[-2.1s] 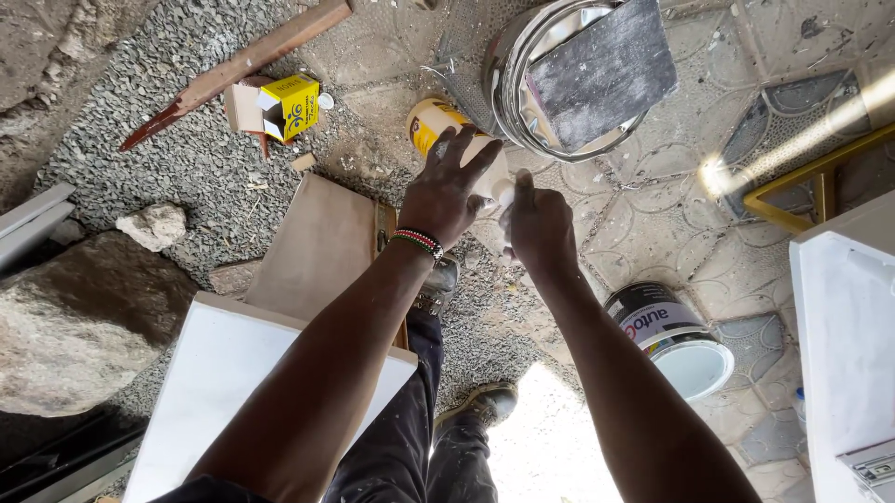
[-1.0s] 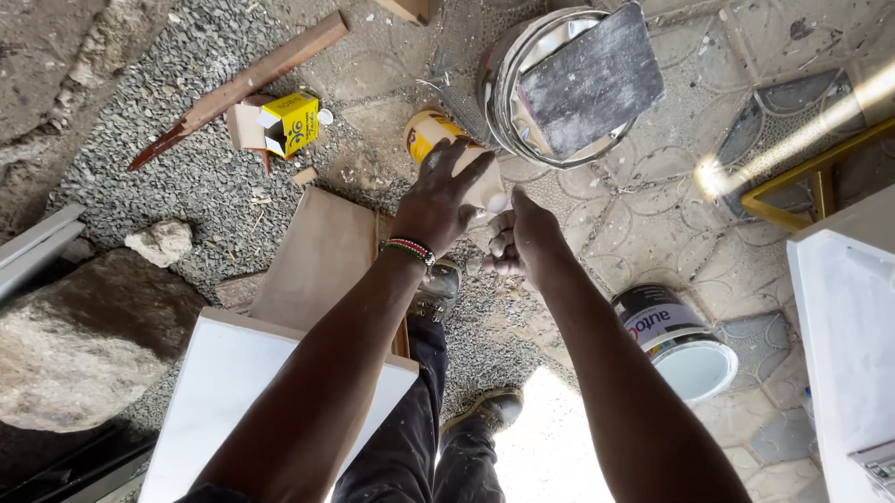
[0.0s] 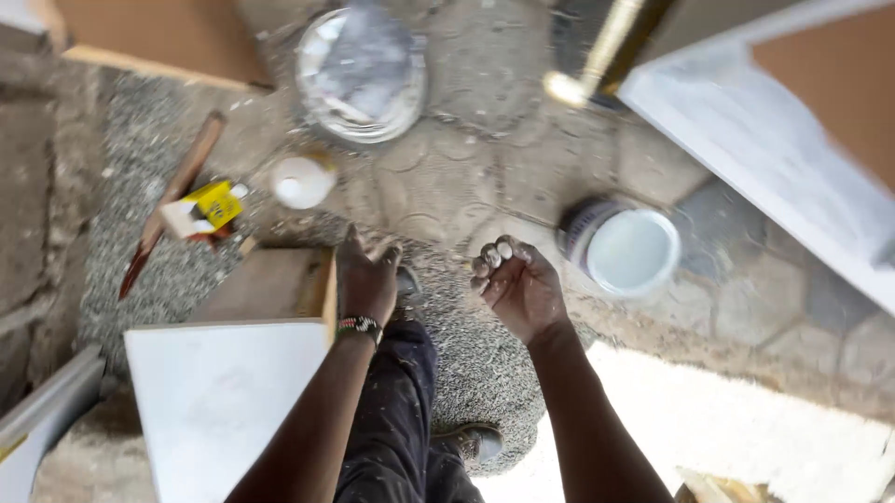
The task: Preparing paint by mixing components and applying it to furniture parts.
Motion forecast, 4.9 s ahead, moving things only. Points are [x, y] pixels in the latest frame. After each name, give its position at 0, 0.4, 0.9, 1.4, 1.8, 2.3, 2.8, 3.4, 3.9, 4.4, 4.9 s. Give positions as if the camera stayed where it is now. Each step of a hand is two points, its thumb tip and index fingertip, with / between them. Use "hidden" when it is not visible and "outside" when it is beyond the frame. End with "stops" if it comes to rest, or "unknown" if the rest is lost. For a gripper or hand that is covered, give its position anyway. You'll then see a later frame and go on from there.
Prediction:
purple paint can: hidden outside outside outside outside outside outside outside outside [612, 464] [695, 398]
round metal can lid: hidden outside outside outside outside outside outside outside outside [690, 454] [689, 314]
red cloth dabbing pad with white paint: hidden outside outside outside outside outside outside outside outside outside [760, 354]
left hand: [395, 243]/[356, 225] [635, 456]/[620, 424] outside outside outside outside outside outside outside/[557, 491] [553, 472]/[561, 447] [618, 428]/[606, 393]
right hand: [510, 246]/[501, 252] outside outside outside outside outside outside outside outside [701, 491]/[697, 473] [690, 338]/[697, 345]

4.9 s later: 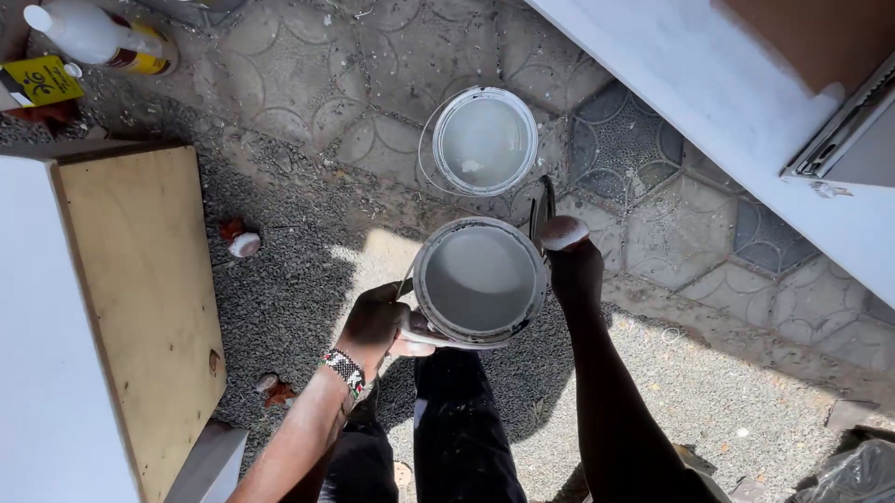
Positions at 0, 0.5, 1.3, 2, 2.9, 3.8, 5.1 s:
purple paint can: [480, 281] [528, 245] [518, 202] [528, 226] [495, 233] [484, 246] [533, 213]
round metal can lid: [543, 217] [588, 175] [598, 154] [599, 159] [573, 168] [552, 151] [564, 74]
red cloth dabbing pad with white paint: [564, 233] [612, 194] [606, 148] [607, 159] [583, 186] [563, 195] [568, 99]
left hand: [405, 318]/[413, 288] [456, 284]/[473, 268] [449, 228]/[457, 225] [453, 246]/[466, 244] [466, 266]/[468, 261] [454, 288]/[457, 282] [461, 239]/[485, 233]
right hand: [546, 246]/[556, 256] [594, 225]/[598, 242] [609, 201]/[614, 212] [613, 209]/[617, 221] [585, 223]/[589, 217] [567, 226]/[590, 206] [579, 132]/[589, 133]

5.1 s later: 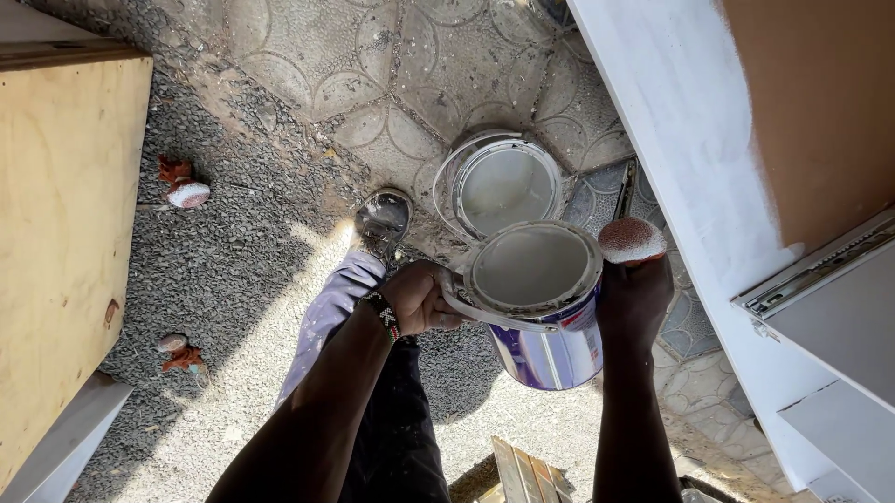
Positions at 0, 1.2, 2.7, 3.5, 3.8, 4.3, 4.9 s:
purple paint can: [538, 302] [530, 296] [475, 301] [453, 284] [440, 281] [408, 265] [398, 268]
round metal can lid: [625, 196] [617, 193] [522, 199] [506, 195] [506, 200] [509, 188] [414, 286]
red cloth dabbing pad with white paint: [632, 242] [622, 243] [487, 264] [555, 225] [520, 319] [553, 233] [476, 322]
left hand: [452, 291]/[475, 288] [451, 296]/[468, 295] [446, 304]/[457, 301] [407, 329]/[417, 293] [385, 323]/[394, 292] [365, 320]/[375, 293] [353, 326]/[361, 305]
right hand: [612, 246]/[619, 250] [598, 245]/[610, 252] [508, 276]/[506, 260] [532, 235]/[545, 237] [496, 307]/[501, 322] [523, 227]/[533, 238] [446, 320]/[447, 332]

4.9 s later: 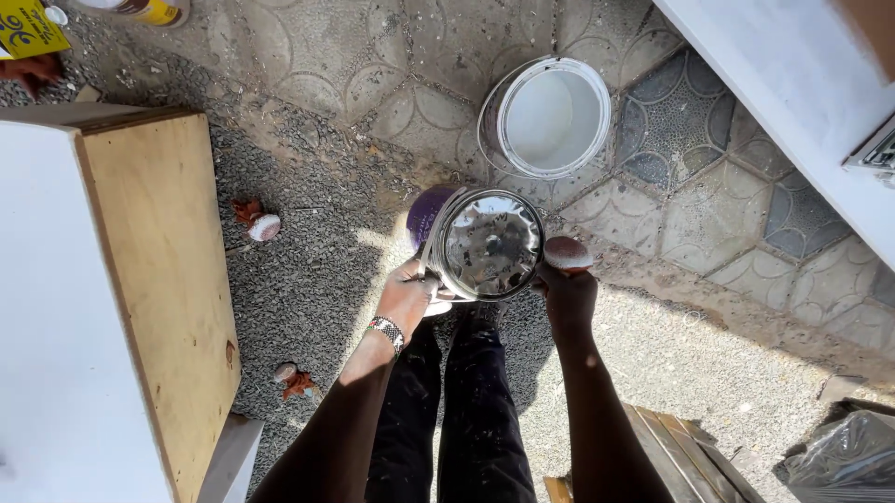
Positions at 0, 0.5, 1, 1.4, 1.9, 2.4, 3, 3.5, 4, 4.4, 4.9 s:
dark paint can with autoGlo label: [550, 117] [550, 117] [550, 117] [550, 117] [550, 117] [550, 117] [550, 117] [556, 110] [563, 129] [569, 144] [569, 133]
purple paint can: [468, 239] [525, 293] [559, 447] outside [607, 487] stops
round metal can lid: [491, 245] [554, 317] [570, 460] outside outside outside hidden hidden hidden hidden hidden
red cloth dabbing pad with white paint: [566, 256] [572, 357] outside outside outside [584, 375] [607, 220] [639, 185] [654, 208] [647, 211] [672, 209]
left hand: [447, 290]/[448, 269] [510, 347]/[516, 330] outside outside [561, 474]/[552, 472] [528, 379]/[530, 367] [492, 205]/[472, 194] [506, 146]/[504, 126] [507, 174]/[502, 157] [514, 190]/[503, 165] [518, 179]/[509, 159]
right hand: [534, 262]/[539, 275] [564, 360]/[585, 345] outside outside outside [551, 391]/[561, 391] [572, 222]/[576, 220] [608, 183]/[613, 188] [620, 208]/[626, 218] [648, 232]/[636, 230] [637, 226]/[653, 209]

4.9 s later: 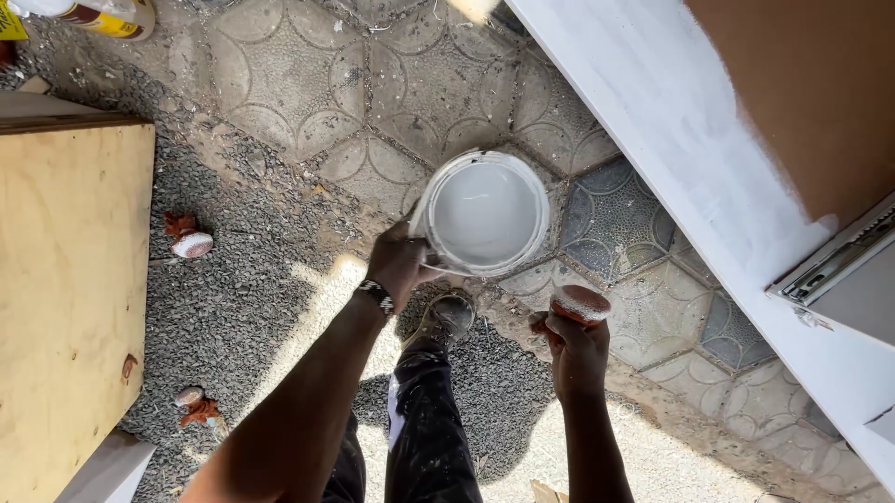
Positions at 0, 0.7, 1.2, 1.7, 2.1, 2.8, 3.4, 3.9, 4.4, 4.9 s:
dark paint can with autoGlo label: [485, 212] [498, 182] [488, 173] [488, 173] [488, 173] [493, 173] [473, 216] [479, 181] [456, 205] [478, 203]
red cloth dabbing pad with white paint: [579, 306] [576, 82] [475, 55] outside [318, 98] [509, 290] [490, 304] [481, 299] [461, 290] [456, 294]
small plastic cup with brush: hidden outside [488, 10] outside outside hidden hidden hidden hidden hidden
left hand: [429, 249]/[429, 225] [460, 234]/[441, 209] [323, 150]/[318, 148] [149, 53]/[173, 57] [311, 158]/[322, 152] [434, 196]/[438, 182] [408, 229]/[407, 216] [411, 209]/[408, 206] [396, 204]/[398, 187] [412, 218]/[416, 193]
right hand: [543, 316]/[561, 303] [551, 113]/[574, 101] [473, 73]/[476, 48] outside [316, 123]/[324, 117] [516, 301]/[515, 283] [487, 323]/[504, 310] [485, 322]/[492, 303] [469, 311]/[478, 293] [462, 315]/[470, 297]

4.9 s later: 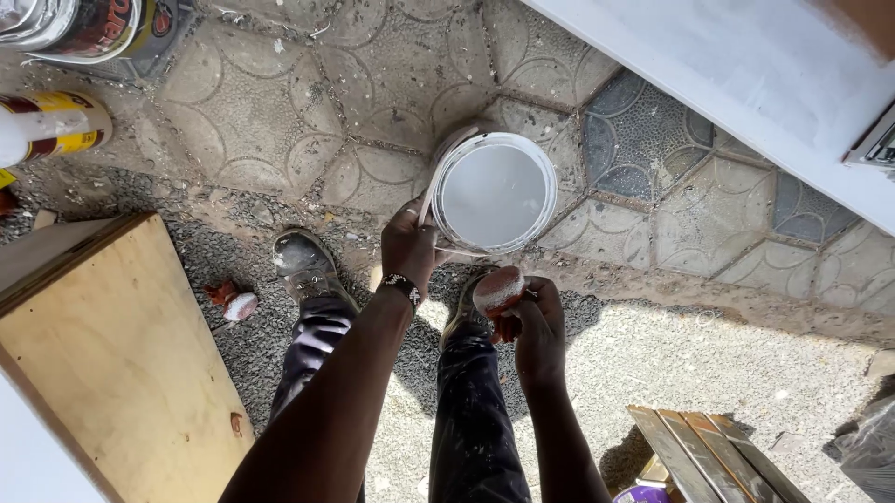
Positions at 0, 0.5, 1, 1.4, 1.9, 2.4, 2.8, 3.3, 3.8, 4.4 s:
dark paint can with autoGlo label: [491, 191] [478, 197] [445, 189] [473, 190] [484, 218] [492, 190] [484, 218] [484, 212] [464, 216] [434, 181]
red cloth dabbing pad with white paint: [499, 292] [510, 298] [509, 301] [515, 298] [515, 299] [541, 300] [522, 297] [520, 299] [511, 310] [519, 313]
left hand: [430, 228]/[425, 197] [414, 215]/[417, 193] [386, 229]/[388, 200] [406, 249]/[407, 221] [419, 258]/[421, 226] [433, 249]/[434, 221] [424, 269]/[425, 236] [421, 275]/[418, 237] [412, 264]/[400, 222] [391, 240]/[387, 214]
right hand: [512, 312]/[514, 289] [525, 315]/[524, 293] [523, 318]/[522, 297] [537, 309]/[522, 300] [523, 300]/[514, 292] [563, 288]/[546, 286] [542, 285]/[534, 300] [536, 288]/[529, 302] [536, 294]/[529, 305] [542, 302]/[535, 311]

